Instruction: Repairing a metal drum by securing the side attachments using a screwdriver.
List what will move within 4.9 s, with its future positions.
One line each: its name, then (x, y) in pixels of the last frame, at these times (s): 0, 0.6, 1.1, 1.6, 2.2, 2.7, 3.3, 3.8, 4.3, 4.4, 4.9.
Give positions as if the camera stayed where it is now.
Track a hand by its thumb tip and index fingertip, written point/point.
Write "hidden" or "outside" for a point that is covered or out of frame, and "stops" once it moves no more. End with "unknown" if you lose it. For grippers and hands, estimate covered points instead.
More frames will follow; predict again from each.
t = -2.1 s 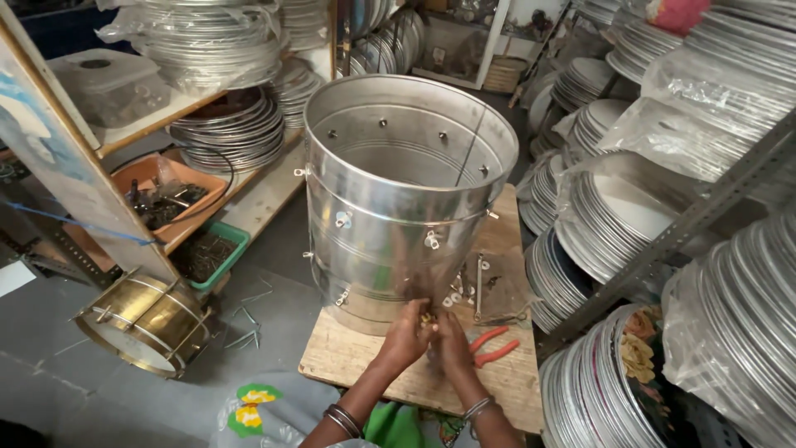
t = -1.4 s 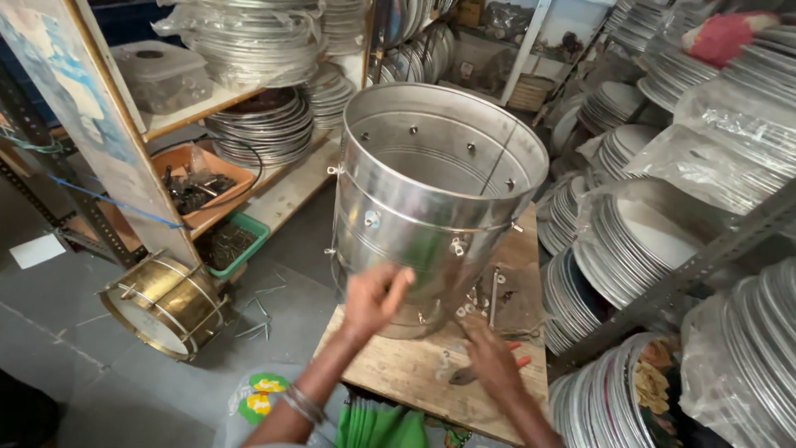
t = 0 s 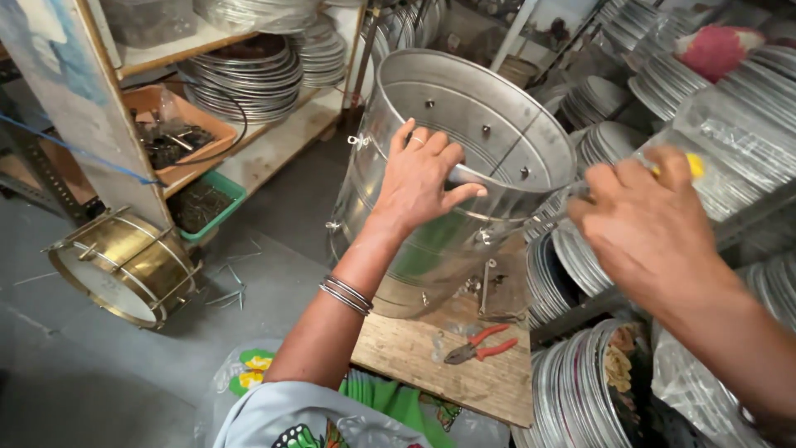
steel drum shell: (450, 189) (445, 189) (460, 186) (462, 184) (457, 190) (461, 185) (460, 183) (462, 186) (469, 181) (464, 183) (467, 176)
yellow-handled screwdriver: (595, 192) (534, 154) (598, 171) (486, 310) (402, 291) (469, 216) (446, 191) (450, 192) (449, 185) (443, 178) (496, 171)
left hand: (484, 194)/(453, 164) (484, 193)/(456, 162) (483, 196)/(453, 169) (485, 198)/(455, 169) (461, 202)/(469, 171) (457, 190)/(483, 170) (460, 180)/(475, 164) (454, 168)/(478, 166) (459, 200)/(474, 171) (457, 183)/(471, 155) (456, 188)/(465, 147)
right hand: (600, 219)/(582, 213) (527, 186)/(530, 179) (577, 201)/(594, 186) (480, 314)/(479, 303) (415, 262)/(405, 277) (490, 200)/(460, 184) (458, 195)/(434, 204) (463, 194)/(444, 210) (467, 184)/(447, 201) (466, 180)/(445, 200) (418, 175)/(415, 165)

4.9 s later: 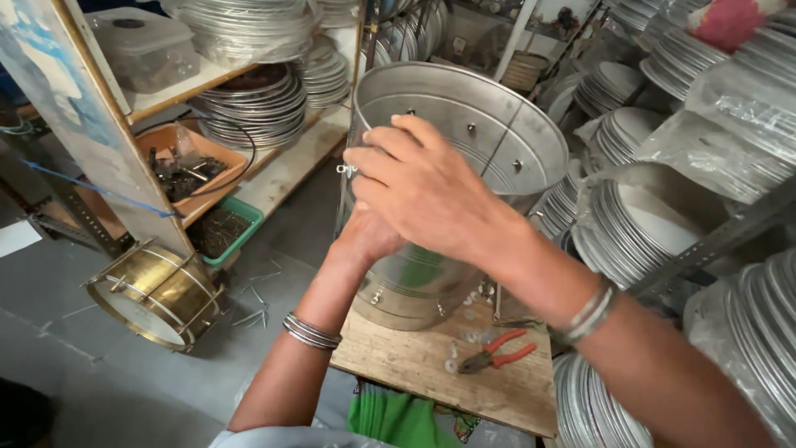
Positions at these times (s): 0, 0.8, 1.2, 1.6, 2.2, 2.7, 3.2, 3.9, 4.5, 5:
steel drum shell: (450, 189) (457, 193) (458, 191) (451, 200) (453, 203) (439, 203) (472, 219) stops
yellow-handled screwdriver: (467, 184) (562, 162) (581, 162) (579, 159) (678, 243) outside (793, 271) (615, 232) (609, 224) (603, 219)
left hand: (430, 204)/(435, 163) (458, 217)/(432, 185) (458, 215)/(431, 187) (455, 206)/(429, 181) (452, 186)/(422, 177) (564, 184)/(543, 184) (500, 197)/(467, 211) (491, 188)/(460, 205) stops
right hand: (372, 200)/(368, 191) (580, 116)/(578, 116) (610, 117)/(606, 121) (609, 105)/(607, 95) (643, 204)/(694, 155) outside outside (665, 186)/(676, 166) (660, 175)/(673, 159) (653, 170)/(657, 159)

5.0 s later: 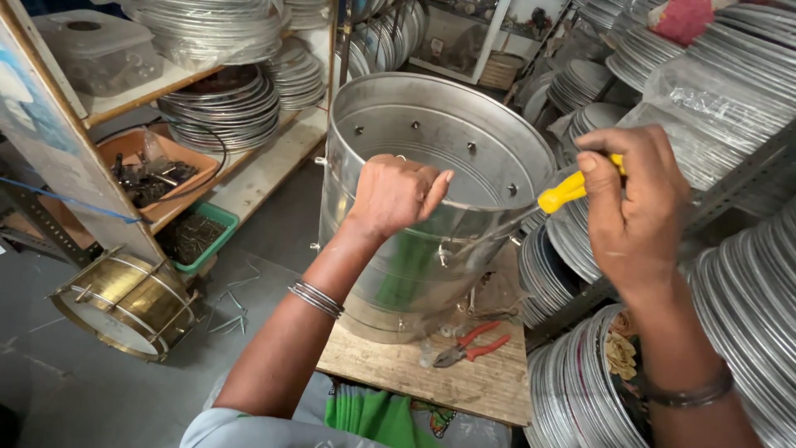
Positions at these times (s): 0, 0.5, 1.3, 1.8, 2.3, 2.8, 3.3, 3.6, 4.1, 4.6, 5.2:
yellow-handled screwdriver: (549, 202) (504, 223) (432, 315) (362, 255) (475, 177) (499, 268) (363, 278) (389, 201) (533, 212) (445, 301) (426, 304)
left hand: (451, 175)/(424, 191) (457, 162)/(432, 178) (450, 174)/(433, 171) (327, 252)/(328, 237) (477, 156)/(469, 135) (429, 327)/(427, 309) (360, 290)/(345, 279) (385, 193)/(354, 166) (496, 250)/(488, 210) (433, 333)/(421, 303) (435, 315)/(427, 309)
right hand: (593, 152)/(597, 141) (526, 198)/(522, 198) (422, 327)/(420, 323) (341, 259)/(328, 284) (497, 166)/(488, 111) (507, 277)/(512, 272) (356, 326)/(345, 310) (434, 223)/(430, 194) (575, 186)/(574, 176) (460, 319)/(448, 317) (444, 247)/(427, 225)

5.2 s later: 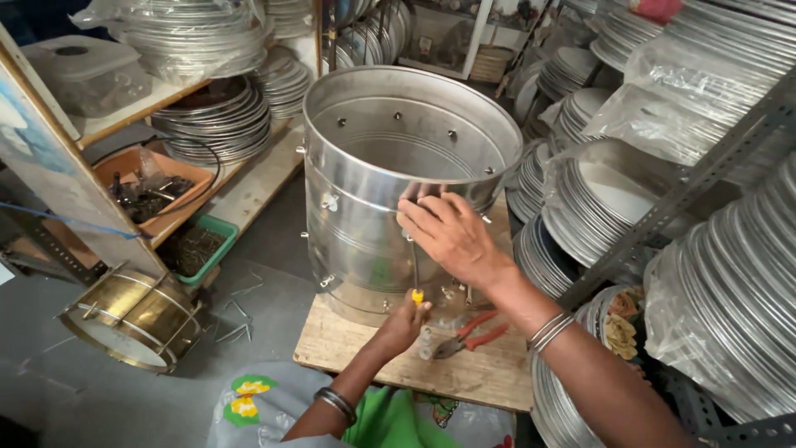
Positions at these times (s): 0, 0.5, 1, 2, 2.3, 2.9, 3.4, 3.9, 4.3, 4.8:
steel drum shell: (400, 197) (400, 197) (400, 197) (400, 197) (400, 197) (385, 189) (383, 190) (377, 189) (370, 178) (383, 172)
yellow-handled screwdriver: (418, 295) (373, 295) (327, 254) (500, 159) (476, 163) (441, 175) (467, 150) (453, 166) (460, 164) (512, 252)
left hand: (427, 306)/(420, 300) (377, 307)/(370, 295) (307, 263)/(277, 245) (489, 173)/(509, 129) (483, 173)/(498, 124) (419, 200)/(413, 175) (409, 231)/(417, 178) (411, 228)/(410, 179) (367, 207)/(350, 171) (365, 208)/(337, 161)
right hand: (421, 235)/(403, 214) (418, 238)/(408, 223) (442, 259)/(435, 234) (383, 297)/(396, 271) (459, 240)/(462, 225) (460, 137)/(463, 109) (501, 94)/(506, 57) (465, 152)/(461, 132) (456, 178)/(475, 152) (494, 253)/(517, 250)

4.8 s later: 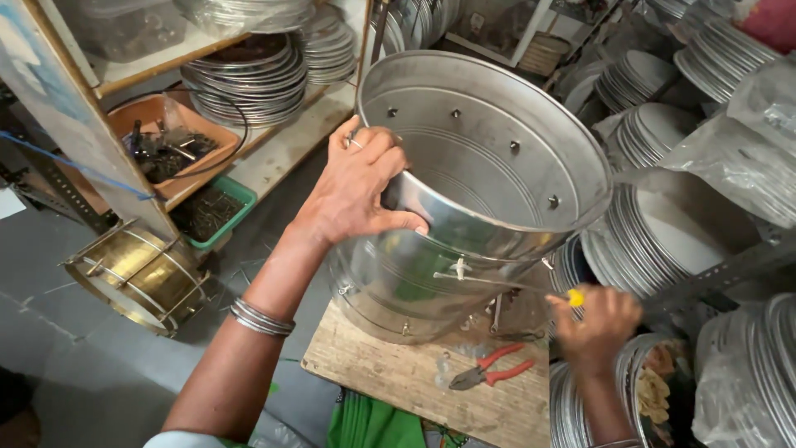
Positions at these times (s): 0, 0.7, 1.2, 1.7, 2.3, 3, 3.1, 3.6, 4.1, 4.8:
steel drum shell: (463, 202) (455, 220) (462, 209) (456, 202) (454, 207) (457, 211) (456, 212) (452, 215) (448, 213) (432, 200)
yellow-handled screwdriver: (572, 297) (501, 318) (499, 313) (425, 325) (382, 328) (365, 342) (377, 357) (454, 390) (472, 405) (477, 415)
left hand: (426, 235)/(400, 172) (438, 232)/(402, 173) (445, 236)/(407, 176) (457, 236)/(411, 177) (467, 235)/(415, 184) (466, 234)/(416, 185) (463, 233)/(414, 179) (461, 231)/(413, 173) (543, 236)/(526, 209) (570, 201)/(554, 201)
right hand: (550, 294)/(577, 295) (496, 323)/(491, 328) (488, 305)/(495, 318) (429, 320)/(416, 335) (403, 314)/(379, 324) (373, 322)/(359, 340) (381, 343)/(367, 363) (451, 382)/(437, 404) (469, 395)/(452, 418) (475, 405)/(461, 428)

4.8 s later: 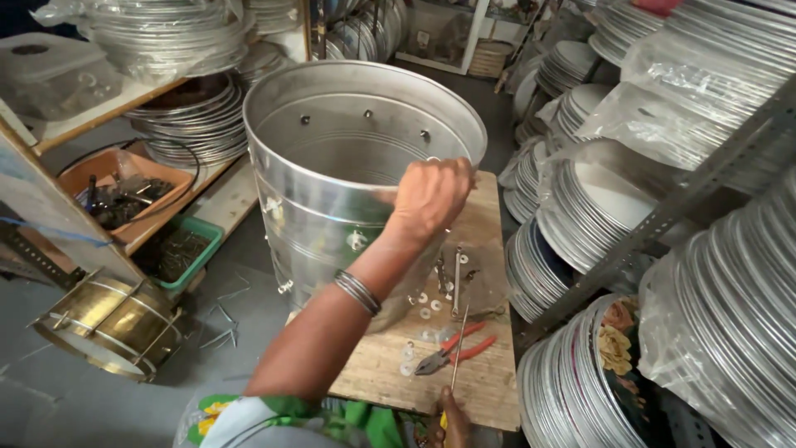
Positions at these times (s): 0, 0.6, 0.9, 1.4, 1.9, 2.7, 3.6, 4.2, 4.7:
steel drum shell: (358, 197) (366, 209) (358, 208) (351, 209) (348, 210) (350, 206) (364, 224) stops
yellow-handled screwdriver: (449, 398) (508, 353) (557, 319) (534, 251) (477, 217) (510, 284) (319, 317) (296, 229) (454, 160)
left hand: (466, 175)/(454, 177) (420, 211)/(388, 209) (346, 204)/(312, 181) (348, 204)/(314, 182) (345, 206)/(315, 182) (344, 210)/(317, 189) (304, 339)/(308, 329) (266, 222)/(239, 184) (454, 174)/(444, 90)
right hand: (446, 388)/(436, 413) (509, 358)/(504, 347) (562, 335)/(561, 309) (562, 270)/(534, 230) (520, 217)/(486, 205) (508, 291)/(515, 285) (315, 322)/(314, 336) (414, 287)/(408, 267) (463, 167)/(470, 115)

